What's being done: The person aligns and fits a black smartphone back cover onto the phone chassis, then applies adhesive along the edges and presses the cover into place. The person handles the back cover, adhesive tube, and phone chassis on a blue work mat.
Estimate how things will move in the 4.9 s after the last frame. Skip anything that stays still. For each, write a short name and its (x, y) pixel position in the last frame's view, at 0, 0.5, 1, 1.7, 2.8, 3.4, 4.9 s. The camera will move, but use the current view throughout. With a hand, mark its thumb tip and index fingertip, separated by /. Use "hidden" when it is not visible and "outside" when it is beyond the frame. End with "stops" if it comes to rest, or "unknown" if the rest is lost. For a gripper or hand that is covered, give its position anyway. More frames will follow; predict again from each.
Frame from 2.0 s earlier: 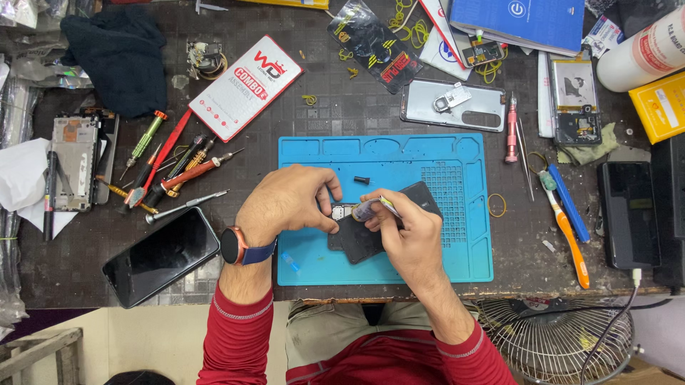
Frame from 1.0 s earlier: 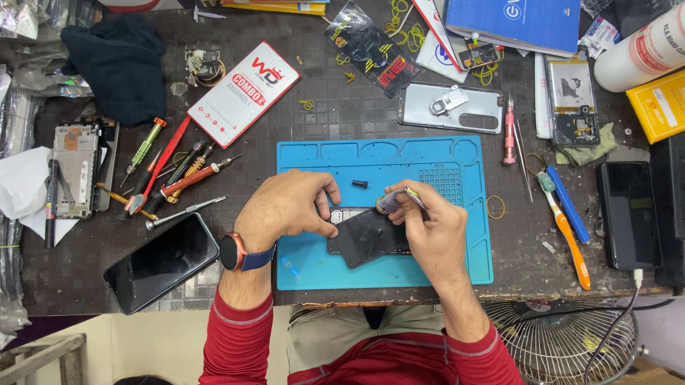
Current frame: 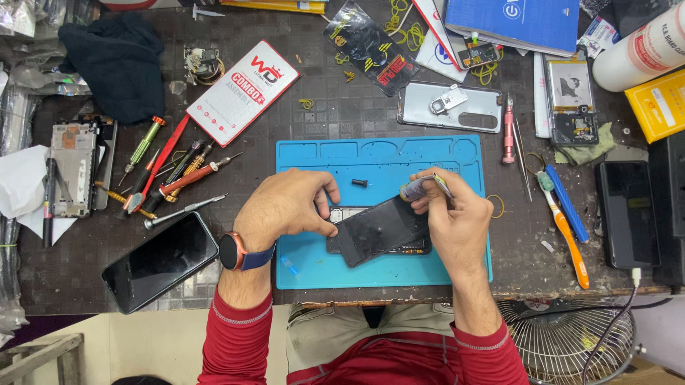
yellow and silver adhesive tube: (426, 188) (437, 184) (448, 183) (459, 186) (467, 202) (469, 211) (476, 227)
right hand: (428, 182)/(418, 173) (439, 177)/(430, 168) (451, 175)/(442, 166) (463, 178)/(455, 170) (472, 195)/(464, 185) (475, 204)/(467, 193) (482, 222)/(474, 211)

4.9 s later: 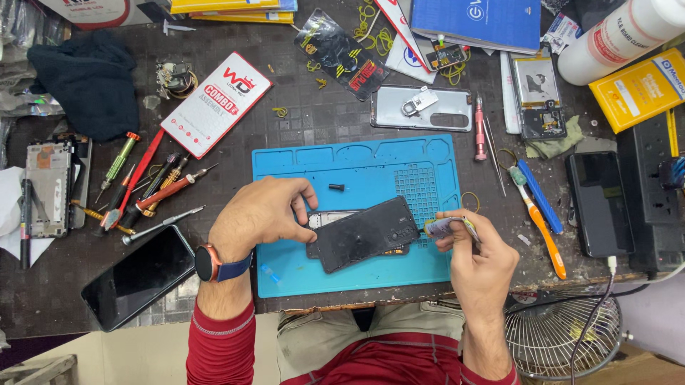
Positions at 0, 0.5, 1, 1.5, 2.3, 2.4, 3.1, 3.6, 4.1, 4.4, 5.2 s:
yellow and silver adhesive tube: (451, 228) (451, 235) (475, 243) (400, 243) (337, 228) (337, 228) (338, 228) (341, 225) (340, 231) (342, 241) (348, 260)
right hand: (456, 222)/(448, 212) (455, 230)/(448, 218) (483, 238)/(479, 228) (401, 245)/(398, 228) (338, 227)/(330, 211) (338, 227)/(330, 212) (338, 227)/(333, 212) (342, 223)/(337, 210) (340, 228)/(335, 217) (348, 238)/(337, 223) (354, 259)/(340, 244)

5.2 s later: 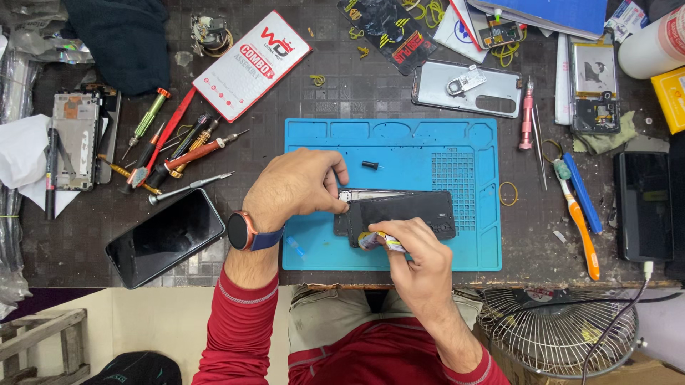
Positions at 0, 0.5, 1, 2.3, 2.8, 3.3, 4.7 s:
yellow and silver adhesive tube: (382, 241) (397, 241) (414, 241) (461, 239) (479, 238) (493, 237) (491, 213)
right hand: (388, 241)/(377, 223) (407, 242)/(394, 224) (423, 241)/(410, 223) (463, 236)/(461, 221) (480, 232)/(479, 219) (495, 231)/(494, 218) (493, 205)/(493, 194)

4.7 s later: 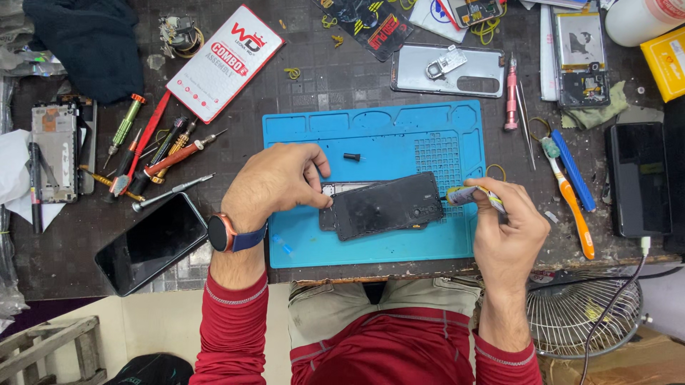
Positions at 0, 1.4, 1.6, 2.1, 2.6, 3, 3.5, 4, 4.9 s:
yellow and silver adhesive tube: (474, 197) (465, 170) (461, 168) (441, 169) (422, 173) (416, 172) (401, 172) (387, 174) (361, 179)
right hand: (476, 189)/(476, 177) (468, 160)/(466, 151) (463, 159)/(461, 149) (444, 164)/(441, 151) (427, 167)/(422, 154) (420, 165)/(417, 154) (405, 166)/(399, 155) (390, 168)/(385, 157) (366, 176)/(359, 164)

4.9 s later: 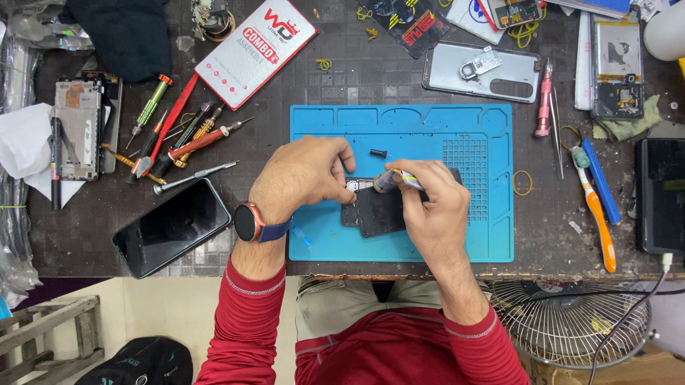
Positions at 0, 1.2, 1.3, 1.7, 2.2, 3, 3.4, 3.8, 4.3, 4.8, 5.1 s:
black phone back cover: (402, 206) (415, 205) (414, 205) (422, 204) (420, 204) (413, 209) (432, 259) (433, 261) (421, 228) (408, 213) (405, 212)
yellow and silver adhesive tube: (397, 180) (572, 224) (587, 242) (577, 232) (574, 232) (554, 192) (566, 164) stops
left hand: (348, 202)/(345, 173) (354, 203)/(348, 175) (353, 204)/(349, 175) (361, 195)/(365, 168) (400, 244)/(412, 163) (396, 261)/(386, 181) (407, 279)/(415, 239) (417, 266)/(421, 249) (347, 187)/(376, 204) (384, 245)/(379, 176) (378, 240)/(378, 173)
right hand: (399, 177)/(394, 163) (591, 206)/(588, 195) (611, 219)/(594, 209) (597, 215)/(591, 197) (598, 215)/(588, 198) (575, 183)/(596, 173) (522, 219)/(630, 224) (473, 251)/(473, 229) (453, 255)/(467, 196) (429, 247)/(436, 186) (428, 243)/(435, 183)

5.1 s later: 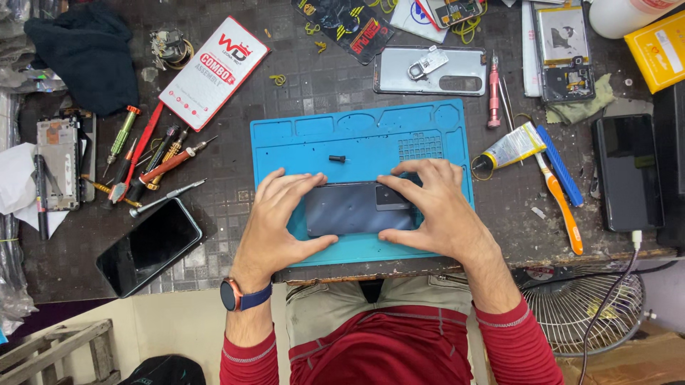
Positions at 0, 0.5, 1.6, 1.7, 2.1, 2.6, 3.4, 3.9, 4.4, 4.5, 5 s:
left hand: (333, 240)/(322, 175) (333, 236)/(323, 175) (333, 234)/(328, 185) (333, 235)/(328, 185) (333, 235)/(328, 185) (334, 234)/(328, 185) (337, 234)/(326, 189) (345, 220)/(321, 183) (338, 213)/(323, 197) (338, 212)/(322, 193) (340, 208)/(324, 188)
right hand: (383, 238)/(381, 179) (382, 237)/(384, 175) (386, 232)/(390, 200) (386, 232)/(393, 201) (385, 232)/(392, 190) (385, 232)/(389, 185) (380, 233)/(384, 182) (378, 233)/(384, 182) (377, 236)/(384, 188) (377, 236)/(384, 186) (376, 236)/(389, 182)

